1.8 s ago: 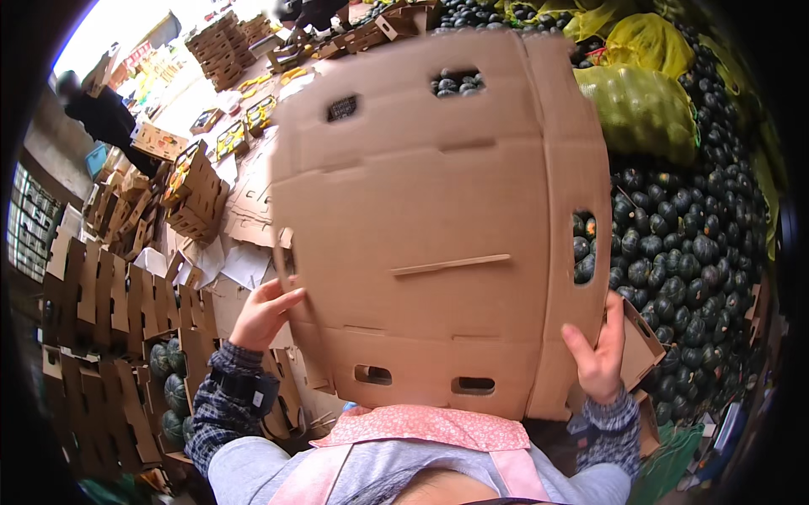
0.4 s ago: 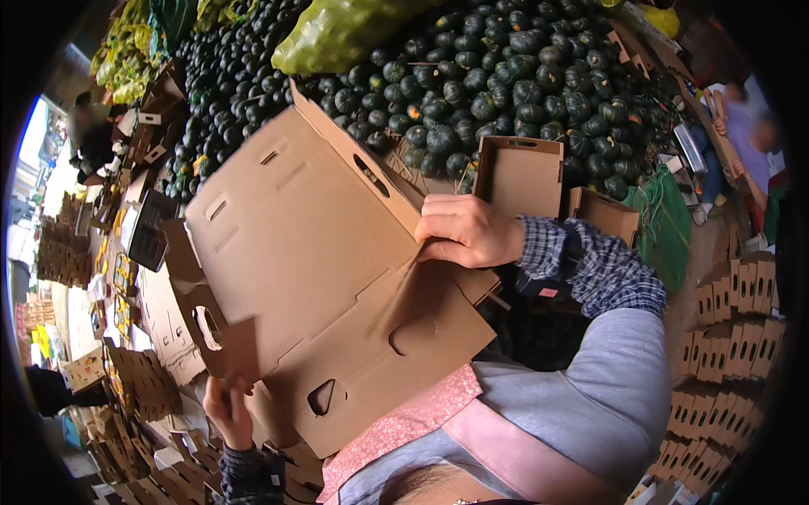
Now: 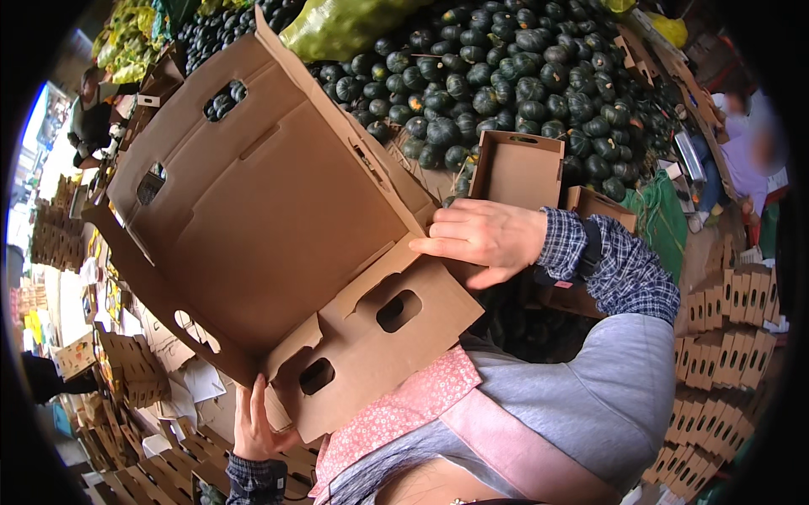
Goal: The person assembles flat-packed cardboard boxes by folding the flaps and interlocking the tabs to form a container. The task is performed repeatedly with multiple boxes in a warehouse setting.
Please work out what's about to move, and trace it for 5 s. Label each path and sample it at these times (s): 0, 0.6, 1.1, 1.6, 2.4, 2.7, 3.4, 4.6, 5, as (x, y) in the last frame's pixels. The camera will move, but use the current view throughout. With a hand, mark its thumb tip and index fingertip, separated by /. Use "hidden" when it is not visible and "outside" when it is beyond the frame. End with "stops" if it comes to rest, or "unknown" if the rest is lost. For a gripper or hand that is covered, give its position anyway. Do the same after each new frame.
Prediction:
brown cardboard produce box: (278, 240) (319, 278) (329, 285) (325, 281) (307, 276) (318, 275) (334, 293) (340, 281) (340, 277)
left hand: (287, 413)/(267, 384) (280, 399)/(275, 396) (296, 409)/(287, 394) (296, 406)/(285, 392) (279, 386)/(251, 375) (323, 386)/(313, 361) (209, 289)/(226, 265) (227, 276)/(187, 242) (233, 276)/(194, 245)
right hand: (463, 271)/(421, 246) (435, 227)/(428, 219) (418, 301)/(415, 293) (420, 302)/(418, 294) (470, 312)/(436, 229) (433, 321)/(429, 299) (368, 168)/(345, 169) (355, 189)/(349, 170) (362, 135)/(365, 124)

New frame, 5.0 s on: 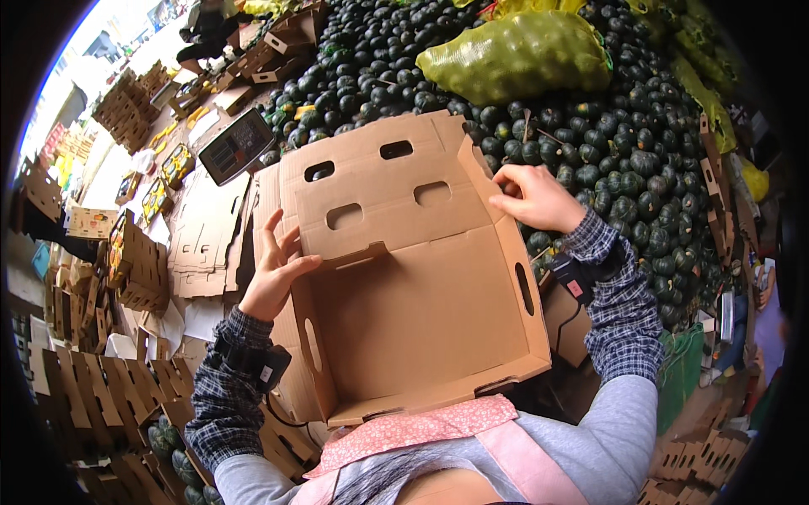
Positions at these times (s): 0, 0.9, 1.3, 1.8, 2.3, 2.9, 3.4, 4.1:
brown cardboard produce box: (417, 309) (420, 326) (409, 331) (597, 174) (594, 194) stops
brown cardboard produce box: (360, 146) (360, 146) (360, 146) (360, 146) (360, 146) (359, 270) (375, 264) (370, 274)
left hand: (316, 259)/(285, 207) (331, 319)/(334, 261) (335, 282)/(336, 253) (281, 341)/(250, 311) (281, 330)/(260, 303) (304, 333)/(259, 304) (302, 333)/(264, 302) (320, 384)/(314, 315)
right hand: (498, 196)/(502, 187) (476, 281)/(473, 226) (459, 240)/(456, 234) (602, 216)/(629, 203) (487, 259)/(471, 229) (473, 301)/(460, 290) (506, 281)/(516, 241) (496, 343)/(475, 301)

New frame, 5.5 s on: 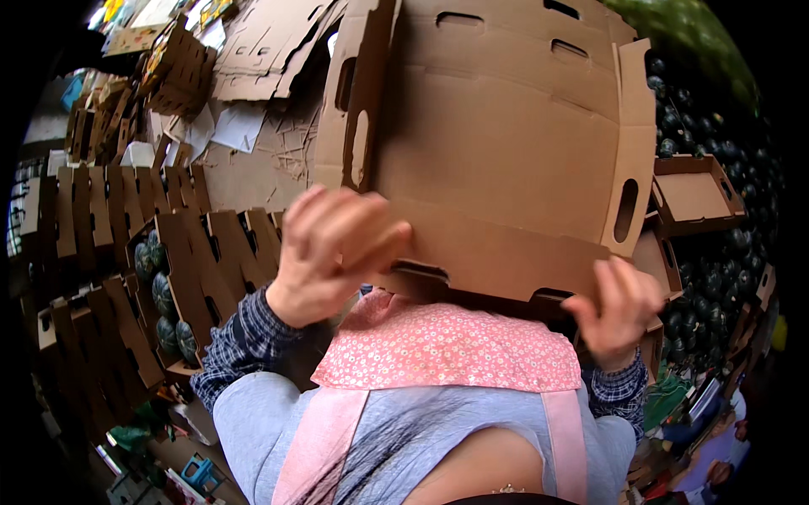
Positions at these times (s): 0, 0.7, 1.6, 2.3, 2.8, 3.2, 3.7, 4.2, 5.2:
brown cardboard produce box: (493, 164) (499, 169) (507, 163) (503, 162) (500, 158) (504, 162) (515, 179) (696, 118) (707, 142)
brown cardboard produce box: hidden outside outside outside outside outside outside outside (505, 57)
left hand: (380, 252)/(392, 214) (386, 76)/(402, 73) (374, 71)/(364, 44) (385, 80)/(391, 69) (384, 51)/(387, 34) (412, 67)/(385, 35) (420, 87)/(436, 54) (342, 143)/(320, 78) (319, 163)/(293, 114)
right hand: (582, 285)/(606, 259) (631, 154)/(612, 123) (628, 135)/(611, 126) (639, 171)/(624, 141) (625, 136)/(615, 113) (640, 128)/(671, 110) (563, 122)/(573, 95) (717, 182)/(732, 184) (629, 230)/(678, 176)

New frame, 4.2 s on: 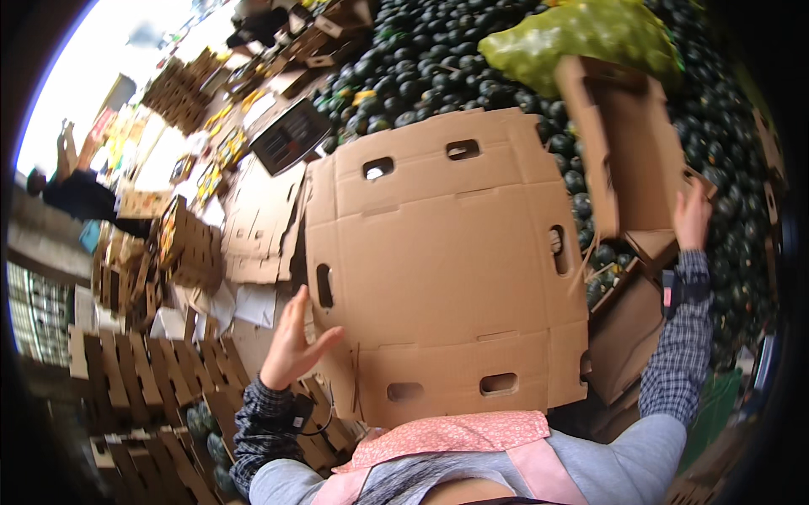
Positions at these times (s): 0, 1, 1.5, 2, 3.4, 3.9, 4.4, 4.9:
brown cardboard produce box: (626, 149) (606, 208) stops
brown cardboard produce box: (442, 268) (425, 246) (435, 279) (433, 320) (434, 303) (420, 331) (447, 301) (441, 326)
left hand: (335, 335)/(304, 286) (320, 357)/(292, 322) (367, 335)/(349, 315) (316, 342)/(308, 310) (306, 318)/(307, 323) (316, 416)/(310, 372) (415, 399)/(421, 380) (316, 287)/(315, 264)
right hand: (673, 188)/(689, 175) (580, 324)/(614, 243) (580, 344)/(556, 309) (653, 273)/(647, 274) (608, 320)/(613, 327) (590, 449)/(559, 395) (515, 382)/(511, 370) (558, 262)/(571, 211)

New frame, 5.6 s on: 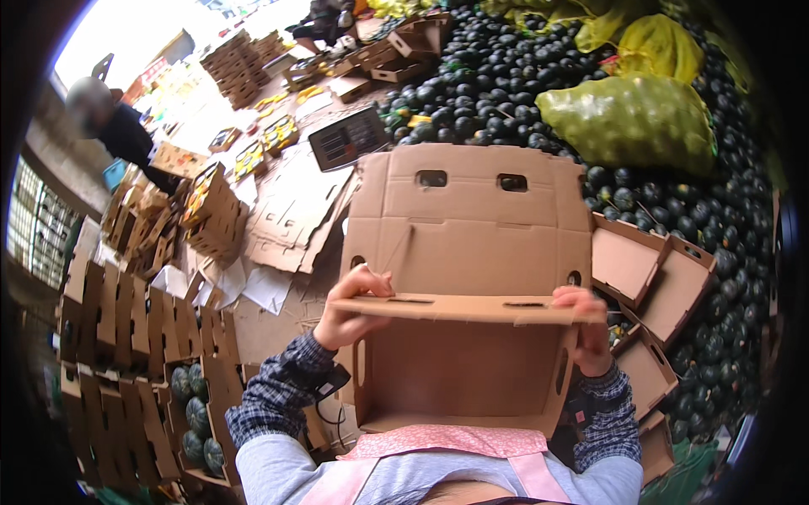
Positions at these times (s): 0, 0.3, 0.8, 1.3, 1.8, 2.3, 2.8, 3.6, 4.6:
brown cardboard produce box: (461, 360) (469, 366) (481, 349) (672, 206) stops
brown cardboard produce box: (468, 221) (468, 221) (468, 221) (472, 284) (476, 282) (482, 329) (487, 370) (511, 359) (476, 370)
left hand: (386, 311)/(382, 286) (404, 346)/(418, 293) (415, 294)/(416, 237) (371, 324)/(349, 290) (363, 327)/(324, 269) (369, 296)/(368, 303) (343, 366)/(336, 364) (336, 355)/(337, 351) (366, 358)/(355, 308)
right hand: (582, 341)/(574, 304) (537, 363)/(548, 302) (565, 310)/(564, 299) (559, 343)/(601, 310) (572, 358)/(593, 316) (604, 326)/(598, 328) (597, 373)/(598, 374) (628, 395)/(623, 373) (601, 388)/(608, 391)

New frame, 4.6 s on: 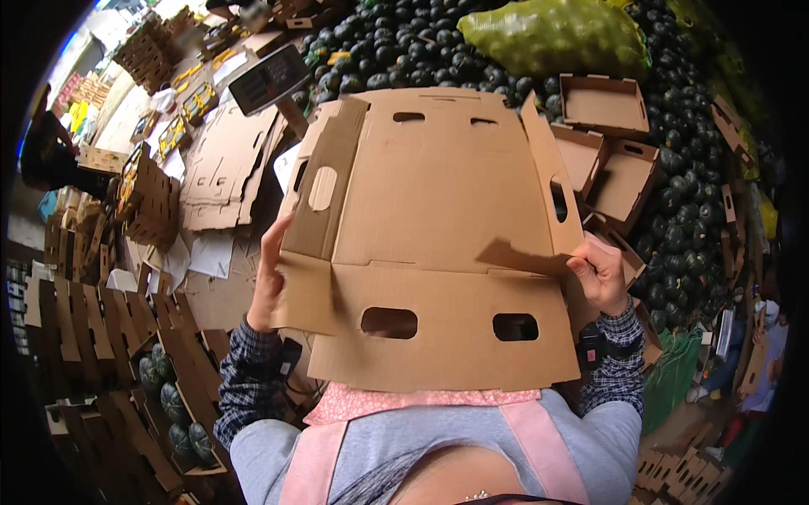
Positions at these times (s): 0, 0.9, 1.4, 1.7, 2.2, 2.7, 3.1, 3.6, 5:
brown cardboard produce box: (436, 221) (425, 224) (433, 230) (442, 228) (443, 264) (521, 188) (624, 92) (607, 104) (607, 104)
brown cardboard produce box: hidden (406, 79) (406, 79) (406, 79) (406, 79) (406, 79) (410, 187) (407, 196) (419, 221)
left hand: (317, 275)/(295, 223) (378, 329)/(386, 303) (336, 196)/(361, 186) (336, 188)/(324, 167) (365, 239)/(374, 186) (314, 254)/(275, 204) (330, 256)/(286, 224) (313, 254)/(286, 233) (284, 236)/(279, 239)
right hand: (572, 255)/(579, 260) (497, 315)/(494, 295) (547, 186)/(519, 169) (540, 185)/(540, 164) (487, 242)/(487, 190) (578, 200)/(580, 187) (638, 152)/(628, 167) (515, 223)/(533, 190) (540, 202)/(553, 203)

